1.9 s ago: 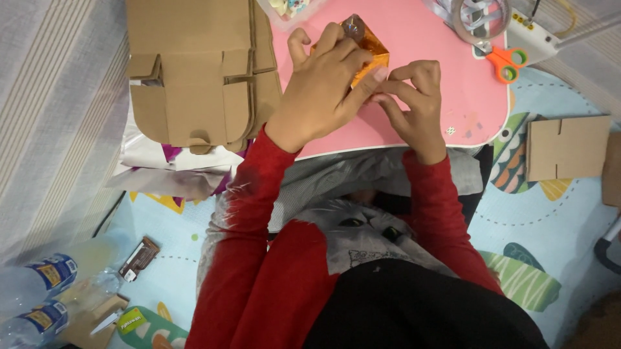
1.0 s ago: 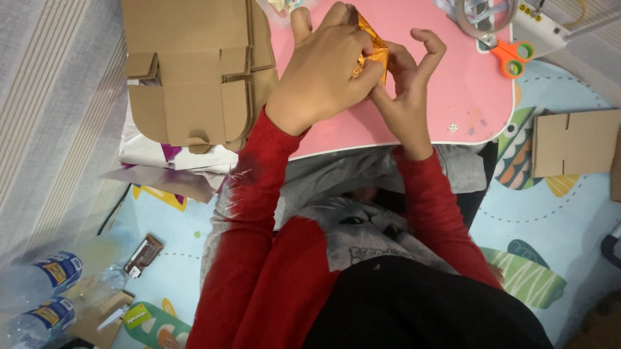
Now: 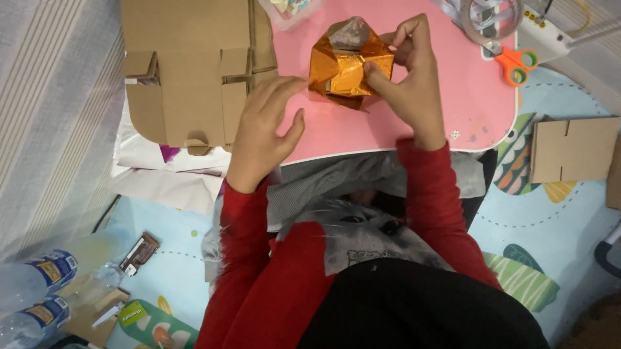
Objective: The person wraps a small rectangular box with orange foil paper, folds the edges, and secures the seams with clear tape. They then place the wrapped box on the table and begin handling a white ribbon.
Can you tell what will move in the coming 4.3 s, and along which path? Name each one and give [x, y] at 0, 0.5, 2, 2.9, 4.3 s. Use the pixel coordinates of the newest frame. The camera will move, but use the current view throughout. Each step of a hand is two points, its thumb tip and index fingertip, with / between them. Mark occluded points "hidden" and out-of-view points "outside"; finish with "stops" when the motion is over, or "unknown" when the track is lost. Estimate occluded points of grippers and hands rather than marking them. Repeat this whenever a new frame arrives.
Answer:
left hand: [301, 108]/[308, 83] [319, 96]/[318, 87] [327, 63]/[324, 38] [329, 58]/[313, 58] [331, 58]/[335, 41]
right hand: [370, 62]/[397, 49] [370, 62]/[393, 46] [371, 55]/[390, 38] [360, 72]/[380, 23] [377, 53]/[363, 35]

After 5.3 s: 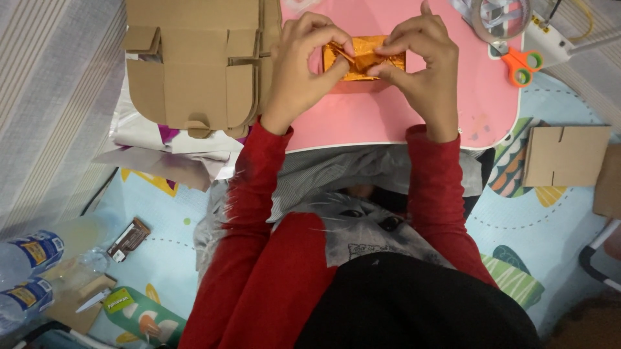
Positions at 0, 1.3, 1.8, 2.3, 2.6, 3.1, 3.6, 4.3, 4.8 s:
box wrapped in orange foil: [363, 61] [360, 56] [355, 54] [352, 56] [350, 57] [347, 59] [343, 55] [346, 51] [351, 57]
left hand: [345, 58]/[349, 53] [336, 92]/[342, 66] [344, 96]/[346, 81] [351, 77]/[342, 82] [341, 75]/[350, 65] [342, 81]/[358, 54] [340, 78]/[358, 50] [341, 73]/[360, 48] [344, 80]/[363, 52]
right hand: [366, 69]/[379, 54] [372, 64]/[379, 49] [369, 64]/[374, 53] [365, 57]/[373, 57] [363, 64]/[368, 50] [365, 76]/[408, 8] [334, 108]/[358, 61] [297, 211]/[282, 164] outside

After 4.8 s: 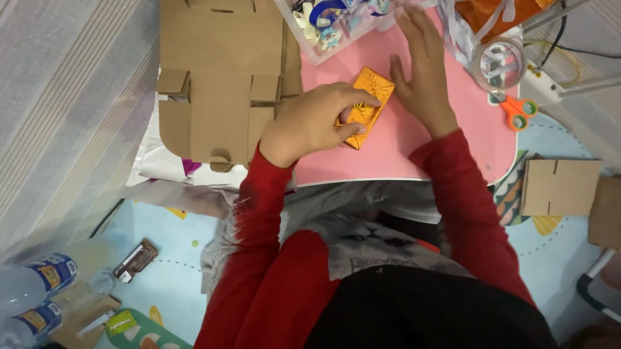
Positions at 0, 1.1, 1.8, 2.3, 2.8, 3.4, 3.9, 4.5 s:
clear plastic container of ribbons: [342, 19] [342, 19] [342, 19] [342, 19] [342, 19] [342, 16] [325, 29] [325, 29]
right hand: [397, 52]/[398, 15] [408, 25]/outside [434, 8]/outside [431, 6]/[436, 3] [434, 8]/[443, 5] [439, 5]/[444, 6] [429, 22]/[446, 21] [410, 100]/[426, 85]

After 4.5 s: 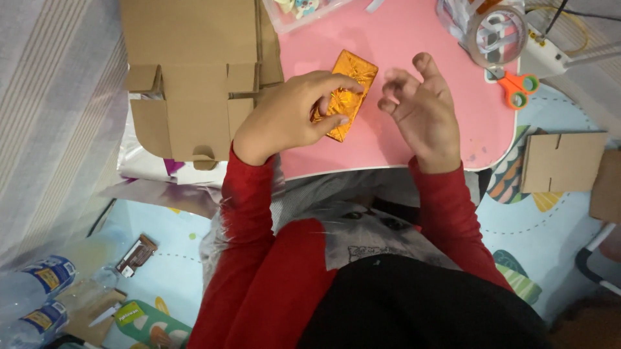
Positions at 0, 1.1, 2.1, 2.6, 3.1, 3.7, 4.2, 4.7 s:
small piece of clear tape: [386, 91] [362, 105] [358, 103] [355, 106] [358, 103] [391, 98] [373, 106] [357, 98]
left hand: [340, 119]/[358, 89] [344, 117]/[357, 87] [343, 115]/[357, 85] [344, 115]/[355, 85] [342, 114]/[355, 84] [339, 114]/[354, 83] [339, 113]/[354, 84] [339, 113]/[347, 81]
right hand: [402, 88]/[419, 70] [366, 110]/[390, 81] [357, 105]/[395, 79] [354, 106]/[382, 82] [355, 105]/[379, 77] [390, 96]/[416, 75] [374, 108]/[394, 72] [362, 92]/[362, 84]

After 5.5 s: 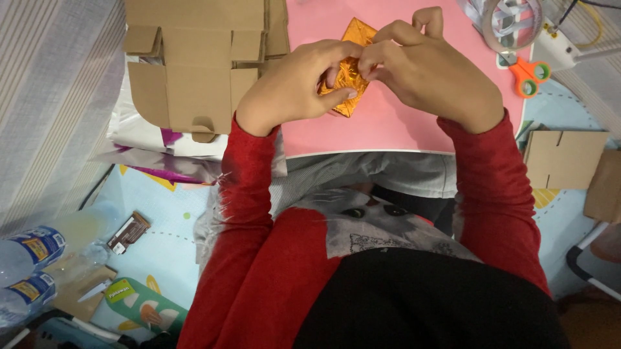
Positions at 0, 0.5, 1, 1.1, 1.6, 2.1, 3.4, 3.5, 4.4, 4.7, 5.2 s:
box wrapped in orange foil: [350, 67] [351, 66] [353, 65] [354, 65] [354, 64] [365, 65] [365, 61] [367, 60] [377, 45] stops
left hand: [349, 92]/[362, 59] [348, 92]/[357, 68] [351, 90]/[363, 51] [351, 90]/[365, 52] [349, 88]/[363, 55] [369, 87]/[371, 32] [351, 87]/[347, 50] [351, 87]/[349, 53] [366, 96]/[383, 66] outside outside
right hand: [373, 67]/[372, 72] [370, 65]/[352, 51] [361, 65]/[371, 56] [363, 63]/[372, 72] [382, 84]/[372, 83] [322, 114]/[392, 69] [375, 100]/[412, 29] [371, 90]/[414, 29] outside outside outside

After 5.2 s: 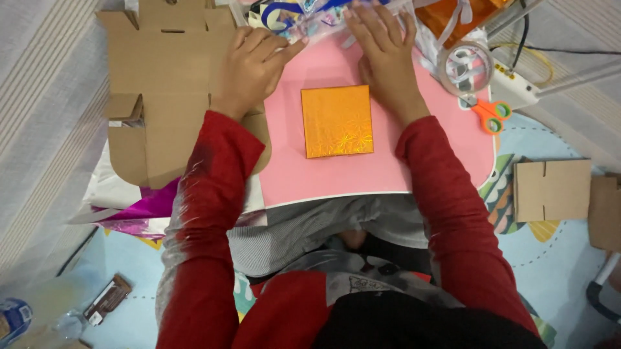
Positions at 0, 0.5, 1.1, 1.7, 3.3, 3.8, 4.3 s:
left hand: [287, 50]/[303, 39] [285, 53]/[302, 42] [269, 37]/[276, 30] [273, 42]/[278, 31] [270, 41]/[272, 33] [273, 44]/[264, 60] [277, 41]/[265, 61]
right hand: [374, 49]/[347, 15] [341, 50]/[322, 30] [389, 44]/outside [376, 53]/[357, 18] [405, 165]/[412, 133] [460, 169]/[455, 155] [452, 172]/[452, 158]

